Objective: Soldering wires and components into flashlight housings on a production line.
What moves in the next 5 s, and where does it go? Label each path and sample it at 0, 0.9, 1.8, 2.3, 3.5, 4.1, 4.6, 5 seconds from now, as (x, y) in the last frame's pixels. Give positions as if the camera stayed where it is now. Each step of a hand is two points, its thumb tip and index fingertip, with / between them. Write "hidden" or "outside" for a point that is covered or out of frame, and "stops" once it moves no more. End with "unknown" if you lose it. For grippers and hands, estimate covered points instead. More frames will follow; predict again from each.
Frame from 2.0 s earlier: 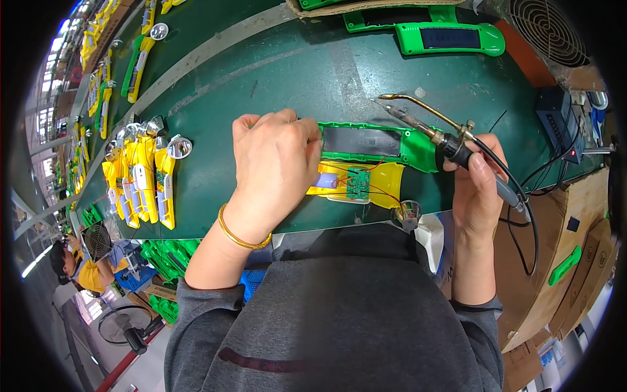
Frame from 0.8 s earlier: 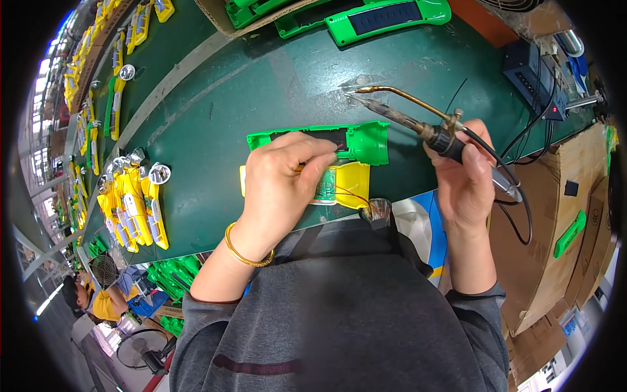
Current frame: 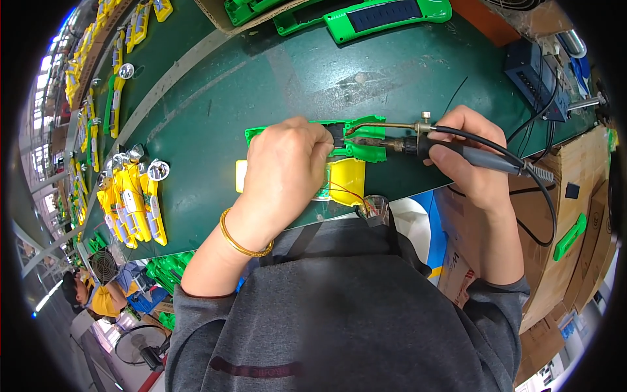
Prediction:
soldering iron with solder feed tube: (423, 147) (417, 136) (425, 132) (419, 130) (410, 126) (415, 124) (472, 125) (439, 112)
left hand: (320, 147)/(323, 141) (316, 142)/(314, 144) (326, 146)/(327, 141) (325, 139)/(324, 140) (326, 140)/(322, 138) (324, 139)/(320, 137) (323, 134)/(320, 137) (322, 139)/(320, 124)
right hand: (437, 150)/(439, 139) (427, 132)/(431, 124) (435, 133)/(440, 126) (428, 131)/(434, 124) (420, 129)/(429, 120) (425, 127)/(435, 117) (498, 132)/(482, 122) (468, 122)/(449, 114)

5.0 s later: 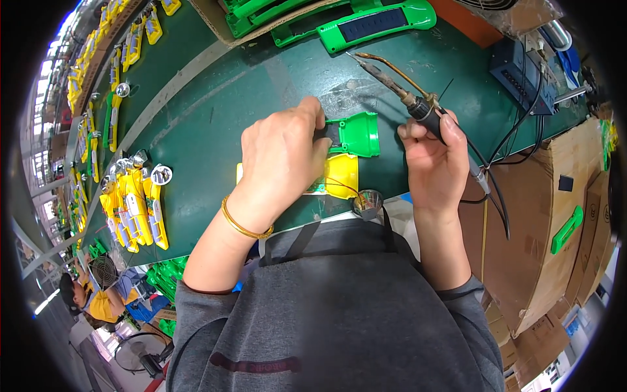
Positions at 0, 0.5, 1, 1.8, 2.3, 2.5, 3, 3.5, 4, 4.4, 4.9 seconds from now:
soldering iron with solder feed tube: (424, 113) (432, 113) (437, 115) (443, 105) (469, 103) (469, 108) (462, 97) (464, 102) (484, 130) (357, 137) (353, 117)
green solar-panel housing half: (328, 134) (319, 137) (319, 137) (215, 137) (139, 66) stops
yellow flashlight housing with circuit board: (321, 180) (321, 180) (321, 180) (223, 169) (142, 81) stops
yellow flashlight housing with circuit board: hidden hidden hidden (156, 7) (156, 7) (156, 7) (133, 25) (106, 190) (179, 175) (293, 164) (268, 179)
yellow flashlight housing with circuit board: hidden hidden hidden (139, 32) (139, 32) (139, 32) (119, 38) (94, 202) (123, 227) stops
left hand: (316, 142)/(314, 128) (319, 138)/(311, 76) (277, 125)/(262, 90) (228, 186)/(207, 156) (164, 55)/(147, 51) (156, 10)/(136, 27) (147, 25)/(139, 35) (125, 210)/(106, 198) (195, 198)/(164, 173) (275, 182)/(266, 142) (320, 176)/(322, 155)
right hand: (452, 120)/(433, 113) (455, 117)/(433, 111) (462, 121)/(439, 113) (467, 111)/(451, 109) (491, 110)/(476, 105) (488, 110)/(474, 106) (479, 98)/(464, 93) (483, 109)/(467, 117) (501, 130)/(480, 137) (389, 144)/(377, 130) (379, 119)/(352, 117)

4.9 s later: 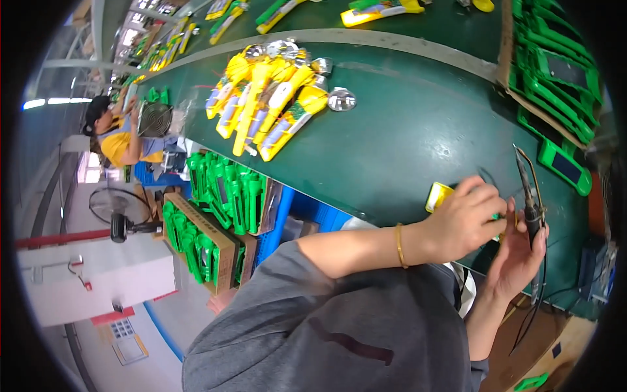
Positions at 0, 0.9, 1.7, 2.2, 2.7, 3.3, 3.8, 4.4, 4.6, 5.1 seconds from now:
soldering iron with solder feed tube: (533, 218) (527, 225) (497, 278) (504, 273) (510, 269) stops
yellow flashlight housing with circuit board: (446, 199) (478, 213) stops
left hand: (489, 233)/(502, 222) (469, 220)/(478, 219) (470, 219)/(474, 220) (469, 217)/(472, 217) stops
right hand: (544, 233)/(533, 217) (538, 242)/(529, 228) (496, 287)/(505, 283) (501, 283)/(513, 279) (509, 278)/(518, 275) stops

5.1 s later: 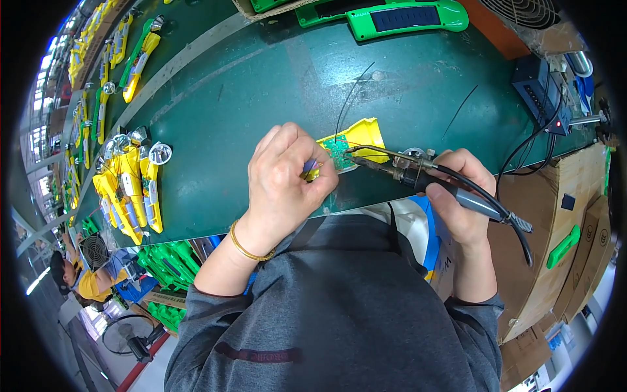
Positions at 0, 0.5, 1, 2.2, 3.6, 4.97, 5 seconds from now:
soldering iron with solder feed tube: (416, 179) (432, 151) (373, 116) (442, 170) (447, 160) (493, 149) (493, 146)
green solar-panel housing half: (407, 19) (407, 19) (407, 19) (407, 19) (407, 19) (278, 104) (286, 113)
left hand: (318, 161)/(314, 162) (318, 162)/(310, 163) (324, 166)/(317, 156) (322, 165)/(327, 161) (330, 167)/(323, 162) (260, 136)/(258, 121) (265, 145)/(266, 127)
right hand: (425, 192)/(434, 179) (442, 161)/(442, 153) (402, 123)/(382, 114) (459, 180)/(462, 162) (467, 162)/(464, 152) (516, 162)/(501, 144) (515, 160)/(501, 143)

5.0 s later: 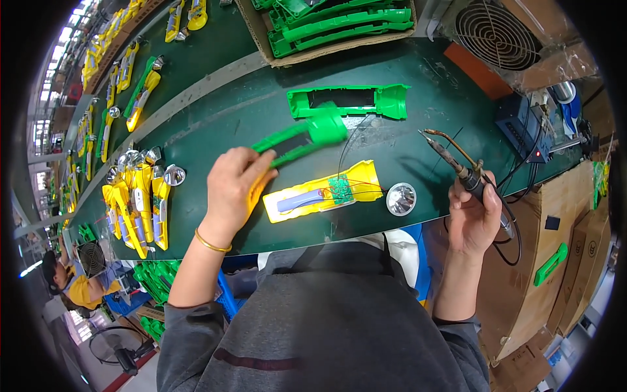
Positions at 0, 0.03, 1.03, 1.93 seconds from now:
soldering iron with solder feed tube: (472, 182) (472, 180) (370, 128) (350, 183)
green solar-panel housing half: (292, 143) (298, 151) (280, 156) (310, 171)
left hand: (273, 169)/(273, 155) (277, 177)/(279, 161) (278, 184)/(277, 170) (270, 183)/(269, 184)
right hand: (492, 192)/(480, 178) (491, 191)/(479, 177) (390, 122)/(378, 122) (358, 187)/(363, 178)

